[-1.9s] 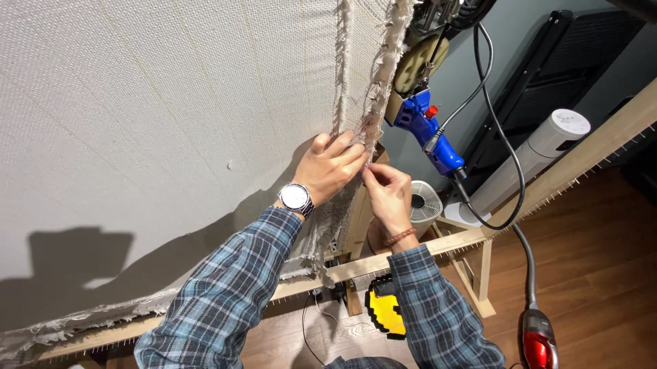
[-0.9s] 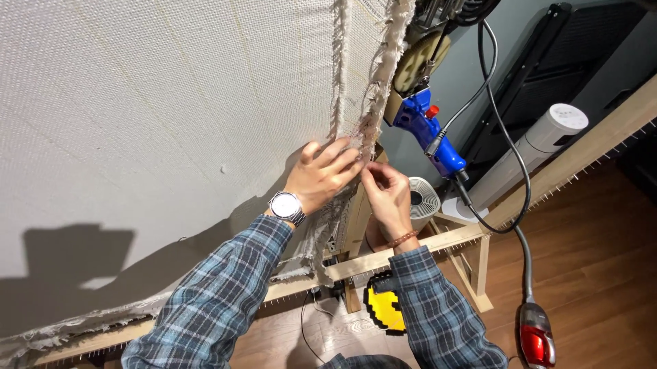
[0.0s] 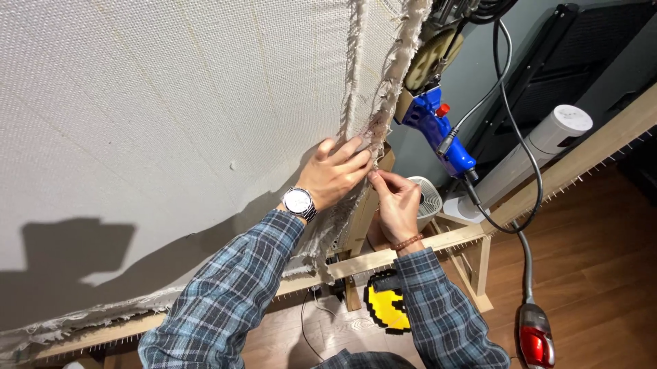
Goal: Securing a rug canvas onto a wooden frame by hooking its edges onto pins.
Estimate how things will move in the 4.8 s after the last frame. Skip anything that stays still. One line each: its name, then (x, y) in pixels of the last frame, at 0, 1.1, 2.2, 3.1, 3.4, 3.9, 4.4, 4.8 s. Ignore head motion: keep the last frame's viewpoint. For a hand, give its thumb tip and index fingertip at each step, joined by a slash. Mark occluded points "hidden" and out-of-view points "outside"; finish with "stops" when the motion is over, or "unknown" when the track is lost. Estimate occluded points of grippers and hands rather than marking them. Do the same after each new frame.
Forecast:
white rug canvas with frayed edges: (185, 138) (192, 146) (190, 149) (132, 169) (121, 176) (197, 106) stops
left hand: (363, 166)/(368, 164) (364, 174)/(367, 173) (359, 178)/(369, 172) (352, 182)/(363, 176) (342, 199)/(359, 187) (129, 327)/(125, 316) outside outside
right hand: (370, 173)/(372, 169) (363, 185)/(366, 176) (370, 179)/(369, 177) (363, 188)/(366, 200) (370, 182)/(376, 188) (188, 271)/(197, 270) outside outside

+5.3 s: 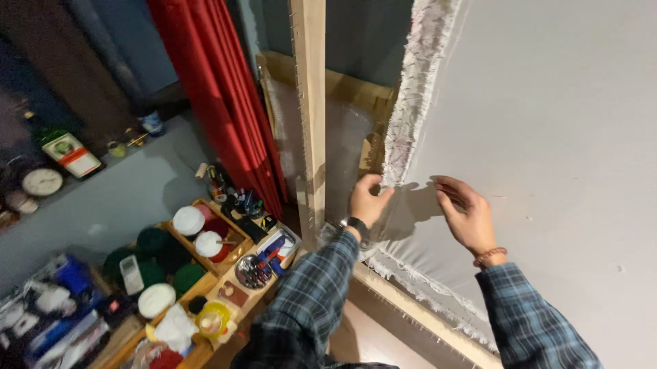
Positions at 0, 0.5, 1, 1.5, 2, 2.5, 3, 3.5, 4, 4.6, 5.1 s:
white rug canvas with frayed edges: (539, 164) (506, 174) (536, 193) (566, 169) (549, 174) (535, 176) (529, 170) (526, 171) (523, 184) (523, 198) (519, 193)
left hand: (392, 191)/(381, 179) (390, 184)/(384, 178) (382, 177)/(381, 174) (387, 166)/(383, 162) (382, 156)/(381, 157) (380, 154)/(378, 156) (377, 151)/(376, 153) (377, 154)/(375, 156) (377, 156)/(376, 156) (378, 171)/(376, 171) (377, 173)/(375, 174)
right hand: (436, 192)/(436, 177) (391, 181)/(395, 179) (380, 185)/(384, 182) (380, 172)/(388, 172) (380, 165)/(387, 160) (379, 167)/(380, 163) (374, 166)/(374, 163) (370, 163)/(372, 159) (371, 182)/(379, 182) (376, 186)/(387, 182) (371, 184)/(373, 179)

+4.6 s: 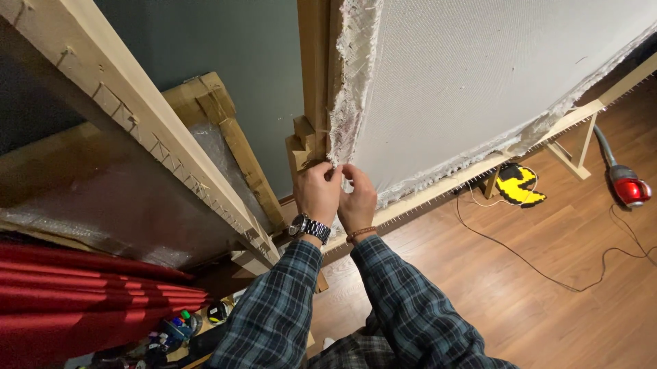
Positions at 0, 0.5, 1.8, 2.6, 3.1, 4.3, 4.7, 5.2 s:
white rug canvas with frayed edges: (467, 77) (463, 75) (456, 68) (454, 82) (461, 85) (478, 48) stops
left hand: (341, 168)/(335, 168) (335, 169)/(330, 171) (329, 170)/(326, 172) (332, 169)/(327, 171) (336, 176)/(329, 180) (356, 214)/(357, 216) (488, 150)/(481, 150) (630, 80)/(620, 72)
right hand: (335, 179)/(343, 166) (336, 182)/(334, 178) (334, 178)/(332, 171) (337, 181)/(342, 168) (338, 187)/(341, 173) (368, 185)/(363, 175) (490, 137)/(488, 126) (639, 98)/(641, 87)

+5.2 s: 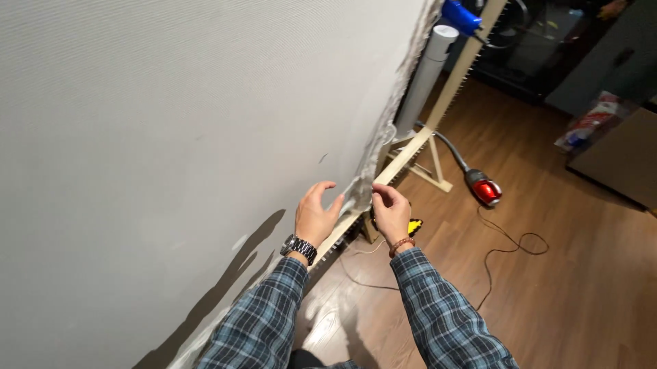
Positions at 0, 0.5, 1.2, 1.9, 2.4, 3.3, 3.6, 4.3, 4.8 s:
white rug canvas with frayed edges: (185, 154) (185, 154) (279, 93) (277, 97) (280, 116) (282, 119) (282, 118) (288, 115) (283, 124)
left hand: (341, 198)/(335, 186) (393, 107)/(391, 97) (406, 91)/(401, 85) (407, 91)/(407, 88) (411, 90)/(412, 85) (412, 88)/(411, 86) stops
right hand: (375, 196)/(373, 184) (411, 131)/(411, 125) (394, 112)/(392, 108) (414, 87)/(410, 84) (415, 77)/(411, 80) (415, 76)/(413, 77) (414, 75)/(412, 76) (417, 71)/(415, 67) (406, 95)/(404, 92)

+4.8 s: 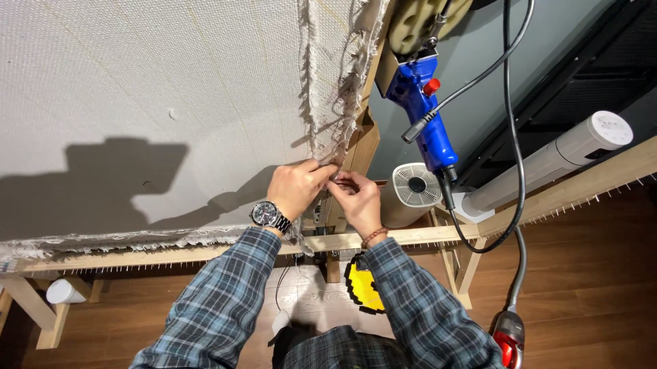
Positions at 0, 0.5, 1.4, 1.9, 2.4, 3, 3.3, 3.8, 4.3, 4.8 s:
left hand: (326, 174)/(332, 171) (327, 173)/(336, 167) (325, 178)/(334, 172) (324, 179)/(331, 173) (325, 177)/(332, 173) (324, 175)/(332, 170) (325, 181)/(329, 179) (324, 182)/(327, 183) (324, 181)/(326, 183) (318, 187)/(325, 185)

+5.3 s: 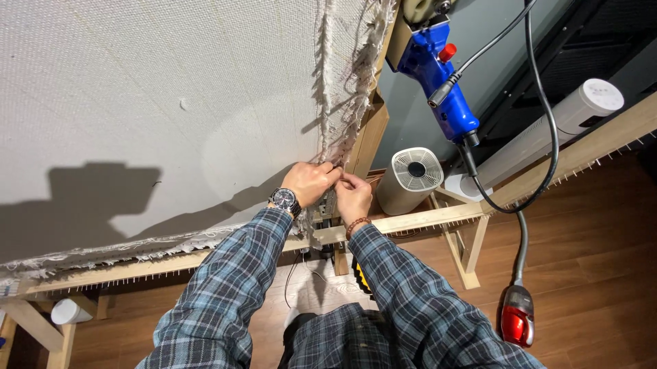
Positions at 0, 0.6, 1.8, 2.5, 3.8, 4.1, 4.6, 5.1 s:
white rug canvas with frayed edges: (180, 123) (179, 124) (168, 119) (184, 134) (240, 221) (244, 226) stops
left hand: (329, 177)/(333, 176) (330, 174)/(334, 173) (324, 181)/(329, 178) (326, 181)/(335, 178) (333, 186)/(336, 183) (335, 190)/(338, 187) (333, 191)/(335, 189) (335, 195)/(334, 195)
right hand: (335, 177)/(339, 172) (334, 180)/(330, 178) (342, 174)/(342, 173) (338, 191)/(335, 186) (329, 184)/(342, 199) (338, 191)/(351, 206) stops

